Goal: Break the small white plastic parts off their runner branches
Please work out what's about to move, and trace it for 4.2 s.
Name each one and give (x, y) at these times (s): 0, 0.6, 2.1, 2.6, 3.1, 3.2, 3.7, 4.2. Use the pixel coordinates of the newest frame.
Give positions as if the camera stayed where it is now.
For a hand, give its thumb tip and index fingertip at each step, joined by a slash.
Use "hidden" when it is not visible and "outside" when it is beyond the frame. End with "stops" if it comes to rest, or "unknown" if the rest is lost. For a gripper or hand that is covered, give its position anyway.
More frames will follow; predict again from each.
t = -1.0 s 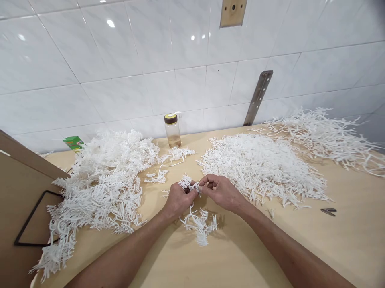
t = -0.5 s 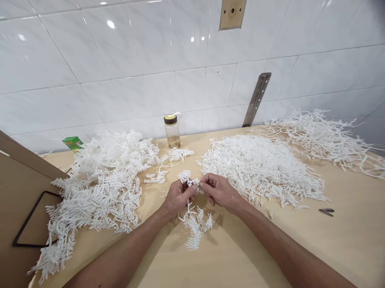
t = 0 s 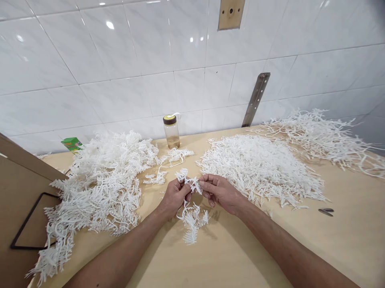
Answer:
left hand: (196, 183)/(193, 190) (195, 183)/(193, 190) (200, 186)/(193, 194) (199, 186)/(192, 193) (201, 188)/(194, 196) (200, 188)/(193, 196) (201, 189)/(193, 197) (198, 183)/(189, 193)
right hand: (199, 183)/(199, 186) (202, 180)/(203, 185) (199, 181)/(201, 188) (199, 183)/(201, 189) (200, 186)/(199, 189) (200, 187)/(200, 190) (205, 189)/(204, 192) (208, 177)/(207, 178)

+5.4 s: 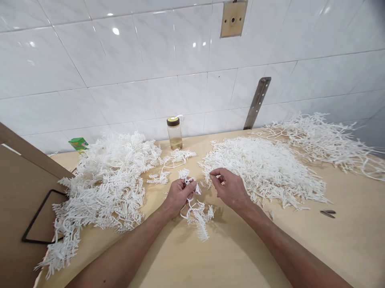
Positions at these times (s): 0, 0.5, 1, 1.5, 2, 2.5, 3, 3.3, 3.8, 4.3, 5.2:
right hand: (212, 176)/(210, 177) (200, 186)/(199, 189) (200, 187)/(200, 190) (201, 190)/(201, 194) (208, 180)/(210, 181) (200, 188)/(200, 191) (203, 190)/(204, 191) (212, 181)/(214, 182) (208, 181)/(207, 180) (211, 180)/(208, 177) (206, 180)/(204, 183)

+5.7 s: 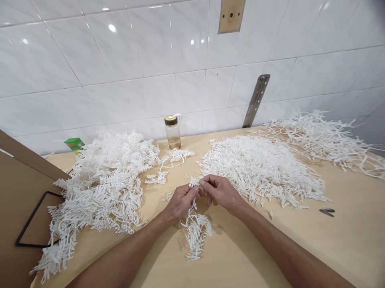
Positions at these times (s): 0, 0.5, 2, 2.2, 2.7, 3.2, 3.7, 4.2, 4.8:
white plastic runner branch with small parts: (194, 216) (193, 211) (195, 209) stops
left hand: (199, 186)/(199, 198) (197, 183)/(195, 192) (197, 183)/(190, 192) (195, 181)/(190, 190) stops
right hand: (200, 181)/(202, 190) (202, 181)/(205, 188) (202, 186)/(205, 187) (207, 183)/(210, 183) (214, 175)/(215, 177) (202, 178)/(200, 187) (198, 183)/(200, 187) (198, 184)/(201, 186) (201, 184)/(202, 183)

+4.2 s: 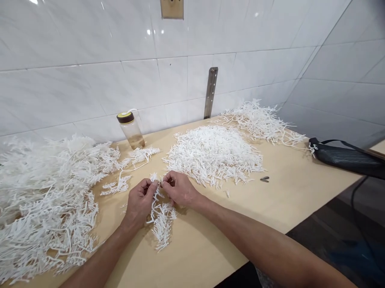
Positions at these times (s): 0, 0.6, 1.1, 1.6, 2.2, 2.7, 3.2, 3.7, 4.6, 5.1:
white plastic runner branch with small parts: (160, 212) (162, 211) (161, 212) (161, 215) (162, 217) (164, 219) (164, 218) (164, 213) (167, 218) (166, 216)
left hand: (159, 182)/(155, 191) (159, 184)/(155, 189) (157, 183)/(154, 192) (157, 183)/(154, 193) (160, 185)/(159, 193) (161, 185)/(160, 195) (160, 185)/(159, 195) (157, 183)/(155, 194) (161, 184)/(160, 196) (161, 185)/(163, 193)
right hand: (162, 185)/(165, 186) (165, 183)/(167, 182) (169, 176)/(173, 180) (184, 167)/(184, 163) (163, 183)/(166, 188) (167, 183)/(167, 187) (168, 185)/(166, 187) (176, 176)/(176, 175) (168, 184)/(167, 188) (183, 168)/(185, 169)

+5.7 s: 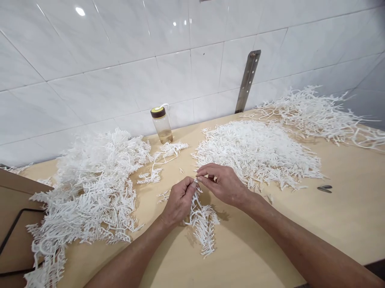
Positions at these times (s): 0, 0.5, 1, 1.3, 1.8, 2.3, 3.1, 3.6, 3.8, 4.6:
white plastic runner branch with small parts: (201, 215) (201, 218) (198, 218) (198, 215) (198, 216) (198, 219) (199, 219) (198, 215) (196, 206) (198, 237)
left hand: (197, 183)/(195, 193) (198, 185)/(195, 195) (197, 185)/(193, 195) (194, 182)/(192, 192) (193, 183)/(193, 191) (193, 185)/(191, 195) (194, 184)/(193, 194) (191, 181)/(193, 189) (184, 177)/(187, 183) (194, 195)/(193, 207)
right hand: (201, 178)/(196, 180) (200, 180)/(197, 185) (199, 181)/(199, 185) (197, 178)/(197, 182) (201, 174)/(198, 174) (197, 181)/(196, 185) (197, 182)/(195, 185) (209, 171)/(210, 175) (212, 167)/(212, 168) (185, 178)/(176, 173)

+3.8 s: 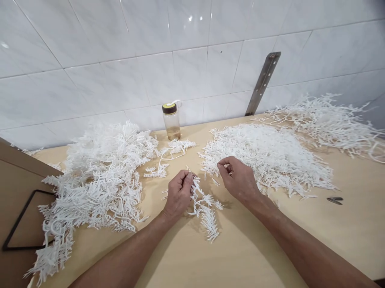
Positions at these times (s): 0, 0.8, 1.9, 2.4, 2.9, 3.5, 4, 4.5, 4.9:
white plastic runner branch with small parts: (203, 203) (204, 233) (187, 190) (194, 181) (193, 177) (194, 176) (189, 176) stops
left hand: (193, 173)/(194, 180) (202, 192)/(200, 204) (172, 156)/(172, 164) (188, 163)/(183, 163) (192, 168)/(190, 175) (202, 175)/(197, 176) (196, 171)/(194, 175) (199, 173)/(199, 177) (199, 173)/(197, 183)
right hand: (220, 166)/(220, 168) (193, 175)/(184, 169) (201, 175)/(192, 185) (203, 175)/(200, 174) (204, 170)/(202, 168) (201, 170)/(202, 169) (198, 175)/(198, 171) (202, 172)/(198, 170) (202, 173)/(197, 176)

